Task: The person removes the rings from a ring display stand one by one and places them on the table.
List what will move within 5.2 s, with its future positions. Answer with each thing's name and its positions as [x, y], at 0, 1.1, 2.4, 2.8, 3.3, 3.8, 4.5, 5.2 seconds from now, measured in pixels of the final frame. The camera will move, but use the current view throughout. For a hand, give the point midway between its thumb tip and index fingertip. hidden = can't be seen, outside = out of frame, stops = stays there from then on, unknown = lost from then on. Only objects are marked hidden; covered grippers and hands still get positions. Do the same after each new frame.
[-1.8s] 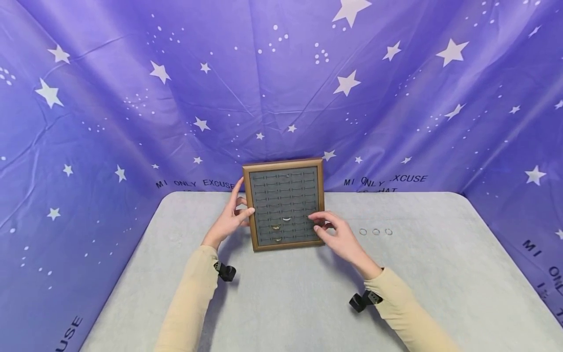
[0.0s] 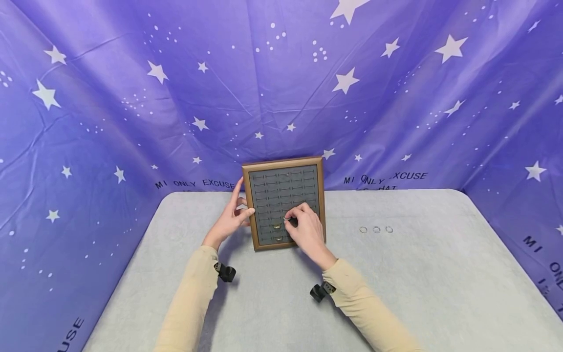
silver ring: [286, 220] [290, 217] [312, 222] [324, 223] [338, 226] [352, 230] [364, 236] [366, 239]
right hand: [289, 222] [295, 219] [317, 225] [330, 226] [342, 228] [358, 232] [370, 238] [373, 241]

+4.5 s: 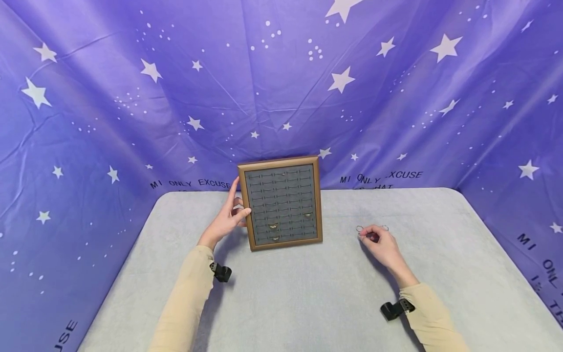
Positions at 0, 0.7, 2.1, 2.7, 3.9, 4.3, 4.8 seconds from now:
right hand: [367, 237] [369, 241] [351, 237] [331, 224] [313, 220] stops

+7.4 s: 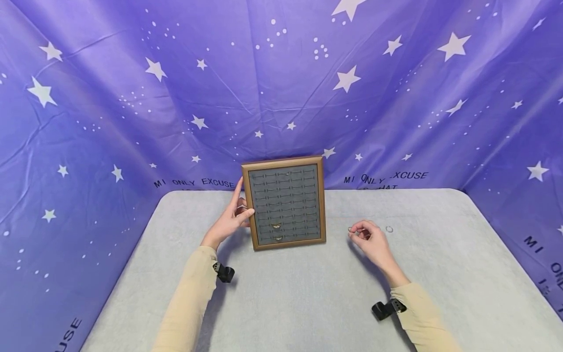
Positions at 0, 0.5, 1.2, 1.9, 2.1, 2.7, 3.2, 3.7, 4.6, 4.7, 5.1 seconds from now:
pale gold ring: [350, 231] [362, 233] [371, 237] [379, 238] stops
right hand: [355, 235] [368, 237] [379, 239] [385, 241] [386, 242] [385, 241] [386, 240] [374, 227] [294, 231] [290, 230] [280, 231]

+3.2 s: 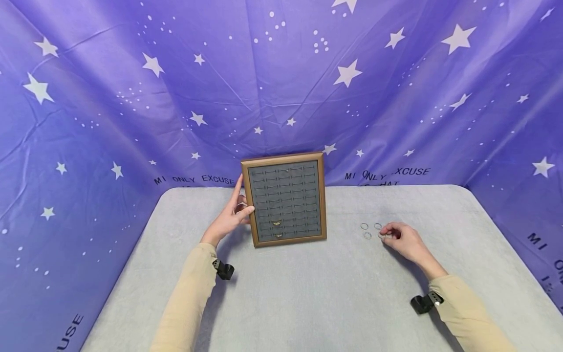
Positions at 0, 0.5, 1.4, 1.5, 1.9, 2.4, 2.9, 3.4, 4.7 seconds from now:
thick gold ring: [276, 223] [276, 223] [276, 223] [276, 223] [276, 223] [276, 225] [276, 228] [278, 230] [312, 233]
right hand: [388, 237] [375, 224] [294, 228] [290, 228] [280, 229] [279, 228] [281, 230] [282, 231] [316, 234]

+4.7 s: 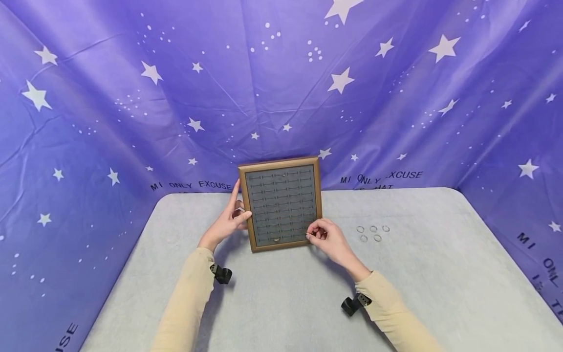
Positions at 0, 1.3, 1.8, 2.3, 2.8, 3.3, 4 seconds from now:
thick gold ring: [309, 236] [363, 231] [376, 232] [385, 235] stops
right hand: [313, 237] [369, 234] [383, 233] [392, 235] [395, 238] [396, 239] [399, 232]

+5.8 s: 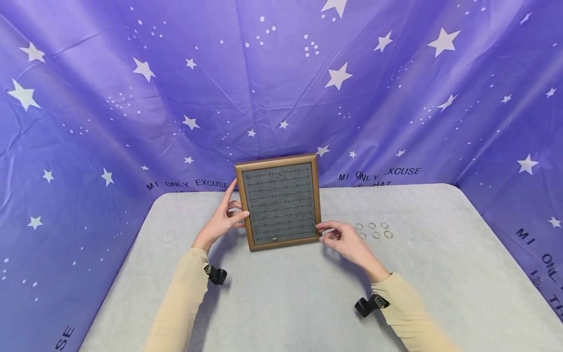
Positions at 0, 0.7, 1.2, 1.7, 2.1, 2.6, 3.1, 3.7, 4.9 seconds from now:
small gold ring: [274, 239] [274, 239] [274, 240] [273, 241] [274, 242] [276, 243] [284, 243] [305, 240] [342, 236]
right hand: [323, 235] [289, 240] [277, 244] [276, 242] [277, 242] [280, 244] [287, 243] [309, 241] [347, 240]

